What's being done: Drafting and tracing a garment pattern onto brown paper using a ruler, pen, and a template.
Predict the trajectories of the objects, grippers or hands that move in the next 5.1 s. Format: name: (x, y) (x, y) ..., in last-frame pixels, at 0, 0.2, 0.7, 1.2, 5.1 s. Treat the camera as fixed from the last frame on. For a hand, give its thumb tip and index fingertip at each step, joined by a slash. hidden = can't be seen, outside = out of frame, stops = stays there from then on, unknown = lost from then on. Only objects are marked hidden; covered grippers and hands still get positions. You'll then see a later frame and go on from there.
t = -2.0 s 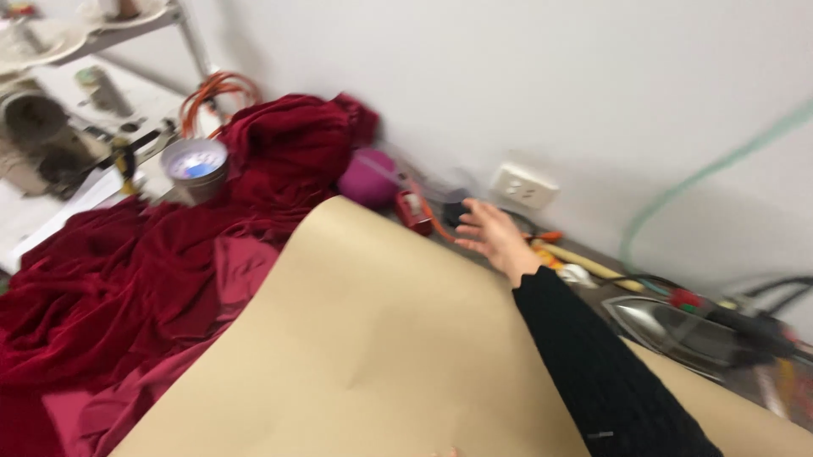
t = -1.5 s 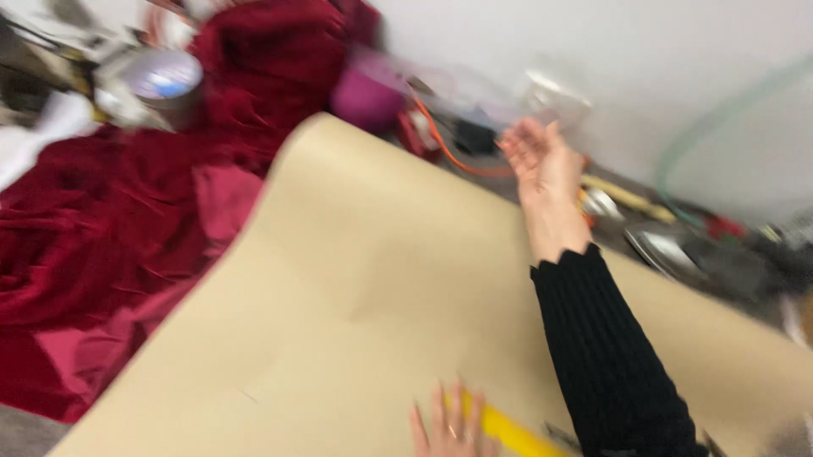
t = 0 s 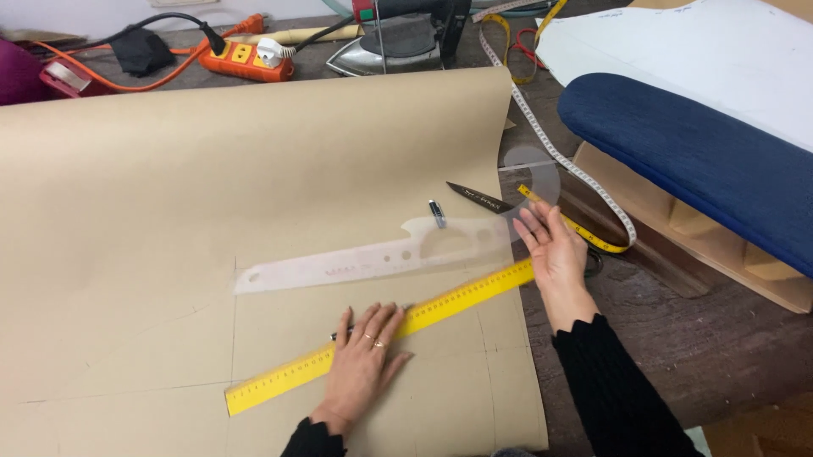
yellow straight ruler: (387, 333) (400, 356) (400, 380) stops
left hand: (409, 354)/(401, 310) (396, 371)/(400, 341) (487, 435)/(525, 427) (693, 446)/(688, 422) unknown
right hand: (553, 207)/(540, 204) (544, 221)/(549, 206) (542, 229)/(549, 215) (544, 227)/(548, 216) outside

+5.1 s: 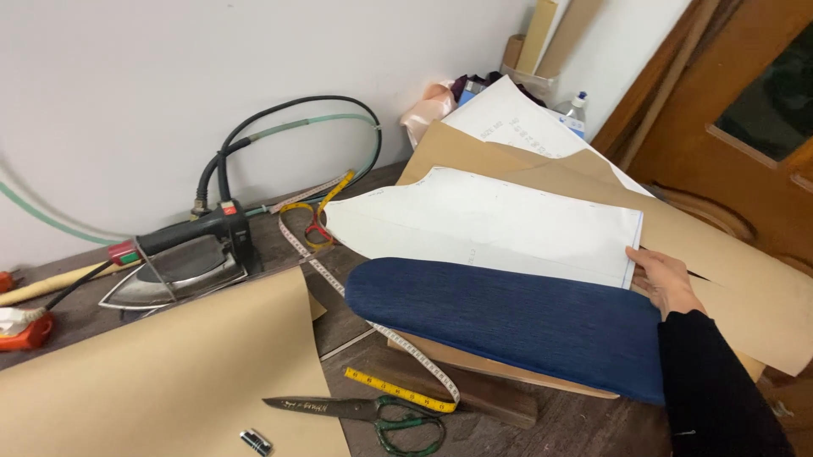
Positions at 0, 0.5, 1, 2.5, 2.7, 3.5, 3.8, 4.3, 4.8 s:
white sleeve pattern template: (495, 228) (518, 199) hidden outside outside outside outside outside outside
right hand: (623, 248)/(636, 252) (637, 212)/(655, 207) unknown

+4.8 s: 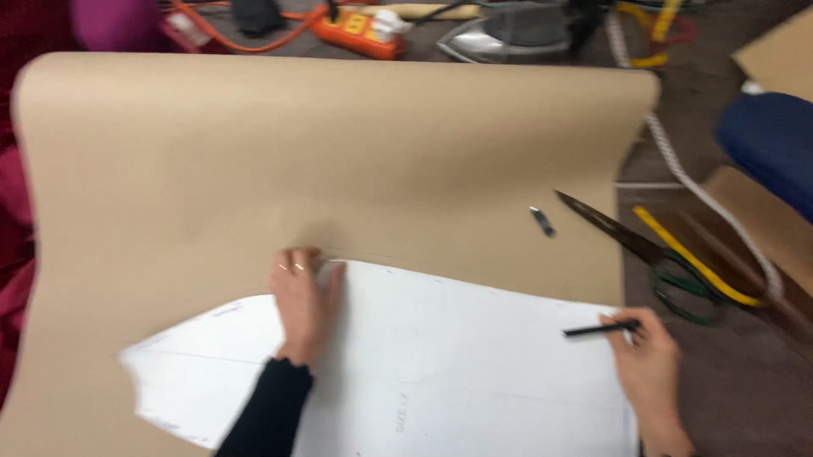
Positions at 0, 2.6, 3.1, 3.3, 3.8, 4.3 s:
black pen: (603, 329) hidden hidden hidden (633, 334) (601, 320)
white sleeve pattern template: (387, 374) (375, 334) (378, 334) (377, 333) (383, 357) (391, 337)
left hand: (340, 268)/(323, 262) (363, 293)/(348, 257) (364, 292)/(350, 257) (364, 290)/(350, 255) (363, 294)/(350, 260) (384, 329)/(377, 265)

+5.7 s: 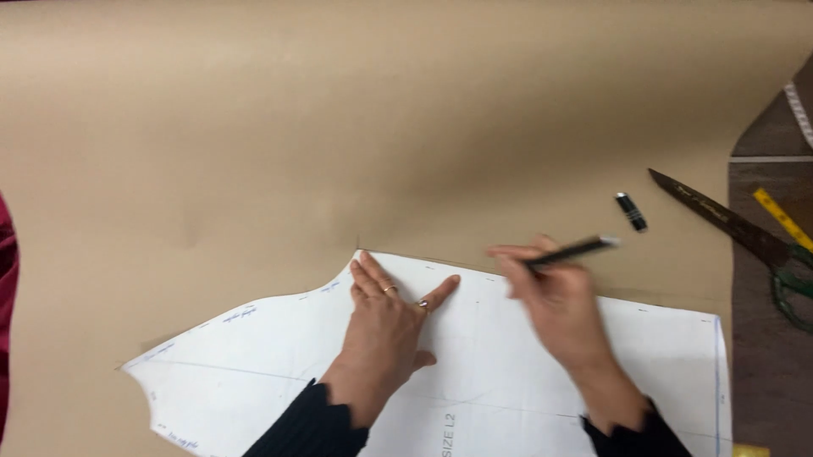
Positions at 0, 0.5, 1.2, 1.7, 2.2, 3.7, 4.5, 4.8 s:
black pen: (568, 253) (422, 238) (405, 241) (476, 252) (620, 283) outside (752, 406) (698, 447)
white sleeve pattern template: (438, 387) (444, 381) (444, 381) (444, 381) (444, 381) (444, 381) (448, 359) (434, 351)
left hand: (437, 359)/(458, 277) (437, 355)/(442, 283) (439, 356)/(438, 284) (438, 357)/(459, 275) (436, 357)/(459, 274) (425, 351)/(446, 276) (418, 350)/(440, 274) (415, 356)/(438, 277)
right hand: (510, 263)/(500, 272) (390, 241)/(381, 240) (385, 248)/(375, 247) (451, 258)/(441, 257) (583, 283)/(571, 280) (787, 336)/(767, 323) (721, 369)/(727, 375) outside/(681, 445)

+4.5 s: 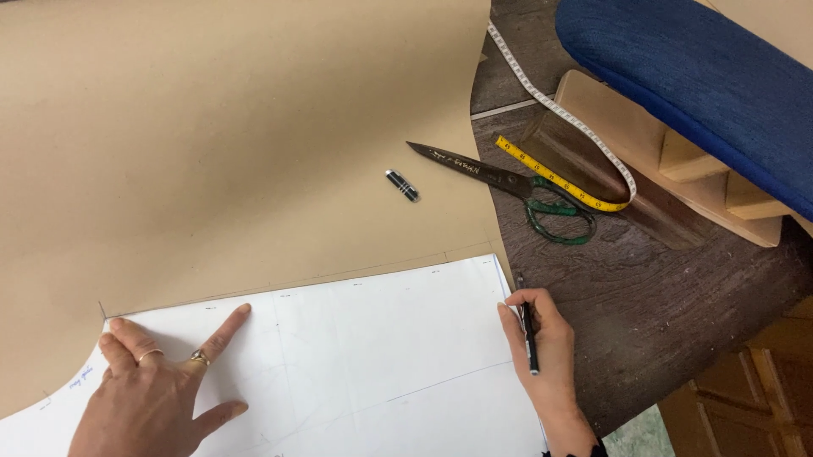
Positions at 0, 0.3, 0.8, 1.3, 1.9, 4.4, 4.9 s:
yellow straight ruler: (544, 367) (544, 367) (544, 367) (544, 367) (544, 367) hidden (526, 144)
black pen: (528, 330) (497, 385) (502, 386) (560, 382) (562, 314) hidden (585, 355)
white sleeve pattern template: (273, 400) (265, 394) (266, 392) (272, 428) (223, 344) (238, 367) (229, 350)
left hand: (243, 403)/(238, 313) (245, 409)/(237, 318) (243, 412)/(236, 319) (195, 389)/(165, 324) outside/(153, 429) outside outside
right hand: (503, 307)/(508, 311) (488, 410)/(486, 389) (488, 413)/(485, 406) (530, 358)/(537, 351) (537, 295)/(540, 285) unknown

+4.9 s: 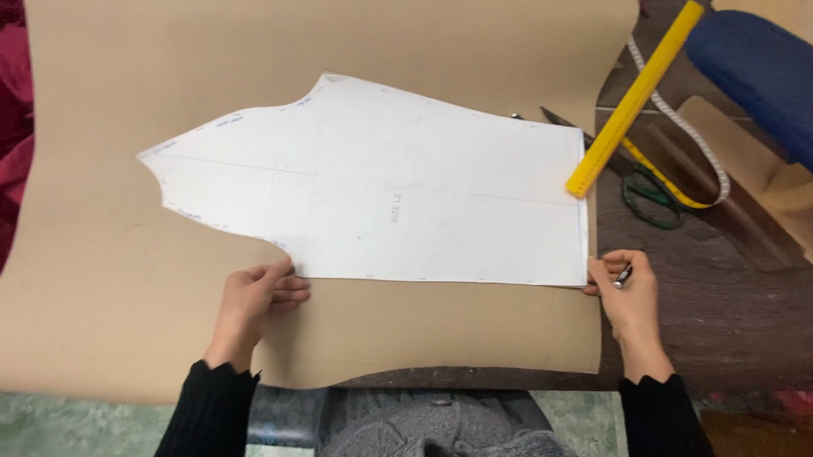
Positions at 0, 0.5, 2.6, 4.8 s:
black pen: (624, 274) (610, 292) hidden hidden
white sleeve pattern template: (387, 184) (385, 205) (391, 231) (393, 230)
left hand: (290, 259)/(292, 272) (288, 282)/(280, 293) (303, 315)/(307, 306) (306, 325)/(306, 303)
right hand: (594, 261)/(610, 260) (576, 287)/(587, 281) unknown

